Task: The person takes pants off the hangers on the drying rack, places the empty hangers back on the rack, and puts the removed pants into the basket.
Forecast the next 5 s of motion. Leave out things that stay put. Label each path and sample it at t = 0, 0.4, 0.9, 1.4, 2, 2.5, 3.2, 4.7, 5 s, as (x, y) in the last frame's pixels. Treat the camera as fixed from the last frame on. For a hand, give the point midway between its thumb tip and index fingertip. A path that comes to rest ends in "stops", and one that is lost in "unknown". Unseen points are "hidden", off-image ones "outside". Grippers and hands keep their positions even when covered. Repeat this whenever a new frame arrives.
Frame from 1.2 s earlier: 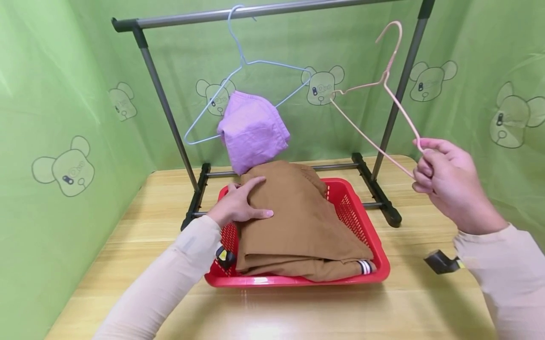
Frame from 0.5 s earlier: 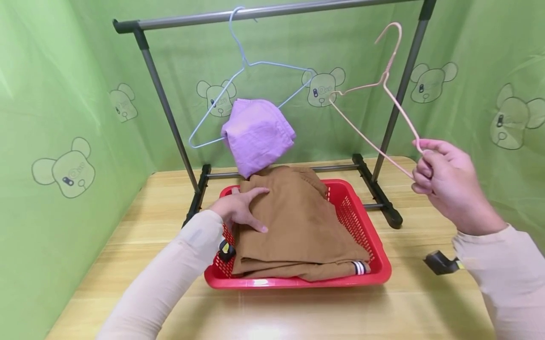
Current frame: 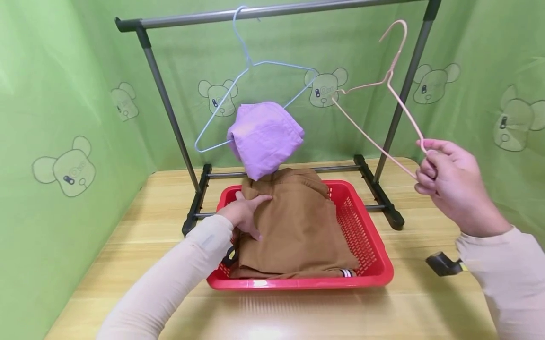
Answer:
pink hanger: (387, 109) (386, 109) (387, 109) (385, 110) (387, 109) (384, 101) (386, 89) (386, 72) (384, 78)
left hand: (280, 216) (279, 218) (276, 228) (276, 230) (275, 232) (276, 230) (272, 220) (239, 211) (239, 211)
right hand: (430, 146) (429, 147) (430, 147) (427, 146) (431, 146) (429, 140) (431, 128) (428, 104) (425, 109)

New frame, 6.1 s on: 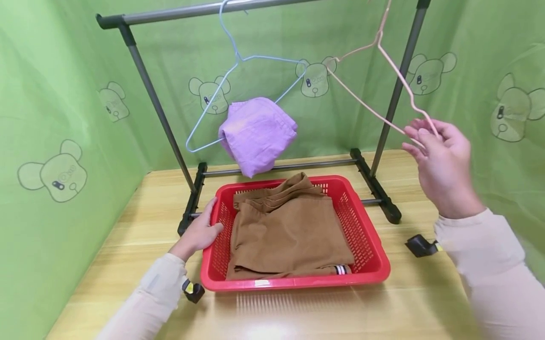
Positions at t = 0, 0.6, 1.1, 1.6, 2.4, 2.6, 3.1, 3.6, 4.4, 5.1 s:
light blue hanger: (244, 82) (244, 82) (244, 82) (244, 82) (244, 82) (244, 81) (244, 81) (242, 83) (243, 82) (238, 72)
left hand: (233, 209) (233, 208) (232, 209) (226, 188) (209, 135) (211, 126) (226, 129) (223, 131) (216, 126) (209, 122)
right hand: (430, 124) (420, 169) (392, 193) (374, 202) stops

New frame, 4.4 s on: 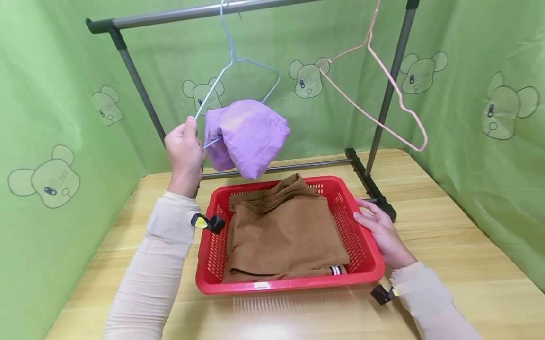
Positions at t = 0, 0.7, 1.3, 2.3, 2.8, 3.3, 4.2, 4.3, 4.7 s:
light blue hanger: (235, 84) (229, 74) (227, 72) (234, 93) (234, 95) (238, 97) (237, 95) (238, 95) (242, 95)
purple pants: (247, 136) (244, 130) (244, 131) (246, 149) (246, 150) (249, 152) stops
left hand: (208, 128) (200, 125) (197, 130) (203, 147) (203, 148) (206, 150) stops
right hand: (366, 205) (365, 205) (365, 204) (370, 200) (367, 176) (331, 166) (302, 159) (299, 159) (291, 157)

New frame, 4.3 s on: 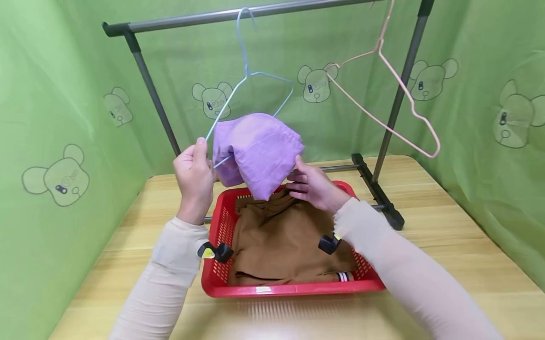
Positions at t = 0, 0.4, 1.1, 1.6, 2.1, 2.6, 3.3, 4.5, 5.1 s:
purple pants: (258, 154) (260, 154) (261, 154) (264, 156) (264, 156) (262, 152) (263, 149) (263, 141) (264, 139)
right hand: (306, 163) (298, 160) (292, 157) (288, 154) (290, 148) (290, 140) (292, 135) (293, 128) (295, 127)

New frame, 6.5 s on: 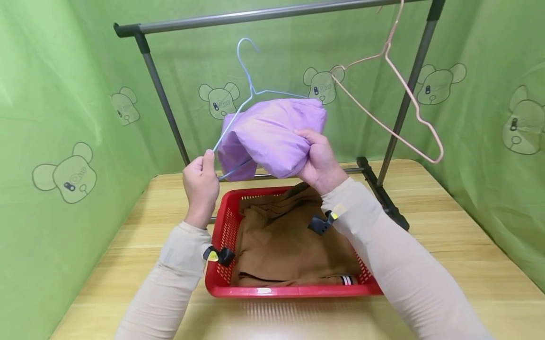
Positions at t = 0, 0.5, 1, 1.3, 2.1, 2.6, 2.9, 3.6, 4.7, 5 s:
light blue hanger: (254, 101) (250, 103) (243, 107) (242, 107) (232, 119) (232, 118) (232, 118) (230, 119) (227, 122) (225, 121)
purple pants: (272, 137) (274, 136) (277, 131) (279, 130) (287, 132) (285, 137) (283, 144) (278, 157) (270, 174) (270, 180)
left hand: (224, 163) (223, 164) (222, 164) (222, 164) (219, 165) (216, 165) (215, 164) (211, 163) (208, 163) (206, 162)
right hand: (303, 128) (305, 128) (312, 124) (314, 124) (323, 124) (322, 130) (320, 136) (317, 149) (314, 163) (314, 167)

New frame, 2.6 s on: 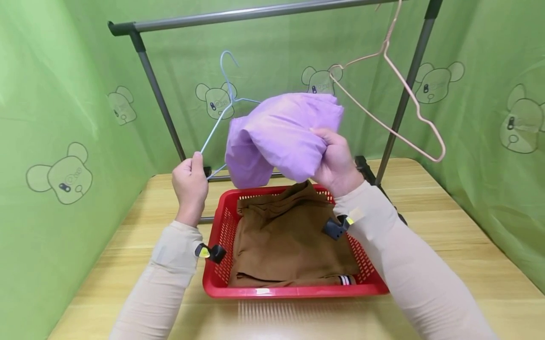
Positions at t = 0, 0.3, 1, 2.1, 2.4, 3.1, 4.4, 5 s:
light blue hanger: (229, 117) (229, 117) (227, 118) (224, 121) (222, 120) (220, 120) stops
purple pants: (283, 136) (281, 143) (276, 156) (268, 173) (268, 179) (266, 192) (266, 211) (273, 214)
left hand: (213, 164) (212, 164) (208, 162) (205, 162) (203, 162) stops
right hand: (320, 128) (318, 134) (315, 148) (312, 162) (311, 166) (311, 178) (305, 192) (314, 197)

